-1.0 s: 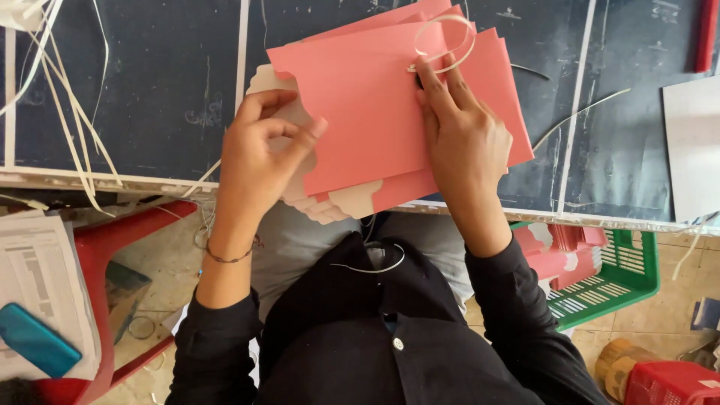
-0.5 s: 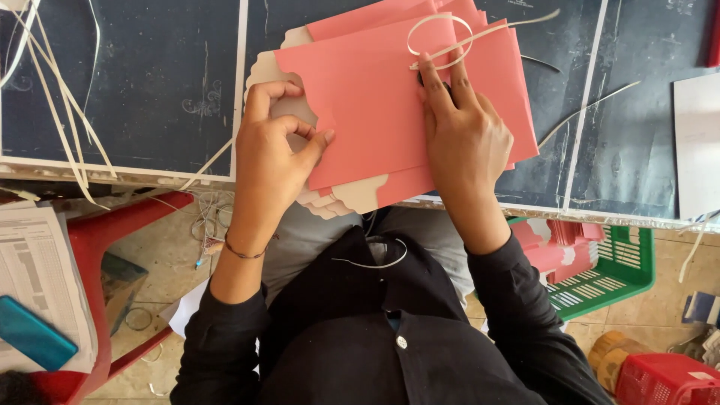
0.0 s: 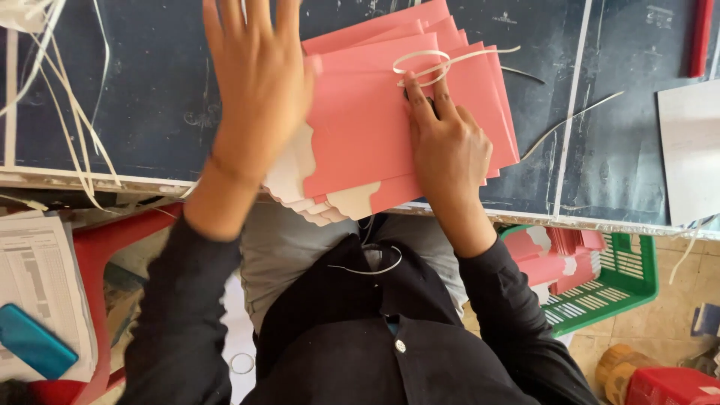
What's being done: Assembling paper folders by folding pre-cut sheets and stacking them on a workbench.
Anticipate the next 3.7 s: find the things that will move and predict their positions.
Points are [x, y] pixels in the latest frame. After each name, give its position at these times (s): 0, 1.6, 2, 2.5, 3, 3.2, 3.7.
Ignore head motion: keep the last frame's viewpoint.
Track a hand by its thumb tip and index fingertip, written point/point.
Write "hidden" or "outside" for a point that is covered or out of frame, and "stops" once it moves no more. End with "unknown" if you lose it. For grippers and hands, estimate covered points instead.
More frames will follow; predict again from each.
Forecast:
pink folder sheet with cream inside: [366, 121] [406, 103] [409, 104] [409, 108] [407, 102] [409, 99] [420, 97]
curled white tape backing strip: [425, 66] hidden [490, 118] [494, 121] [599, 131] [645, 136] [579, 132]
straight white tape backing strip: hidden hidden [497, 85] [497, 85] [497, 85] [497, 85] [569, 129]
left hand: [308, 58]/outside [398, 150]/[396, 115] [399, 151]/[395, 113] [399, 153]/[395, 116] [399, 157]/[423, 81] [399, 152]/[420, 128] [404, 148]/[421, 132]
right hand: [415, 100]/[410, 74] [442, 49]/[433, 24] [469, 168]/[458, 144] [519, 146]/[508, 124] unknown

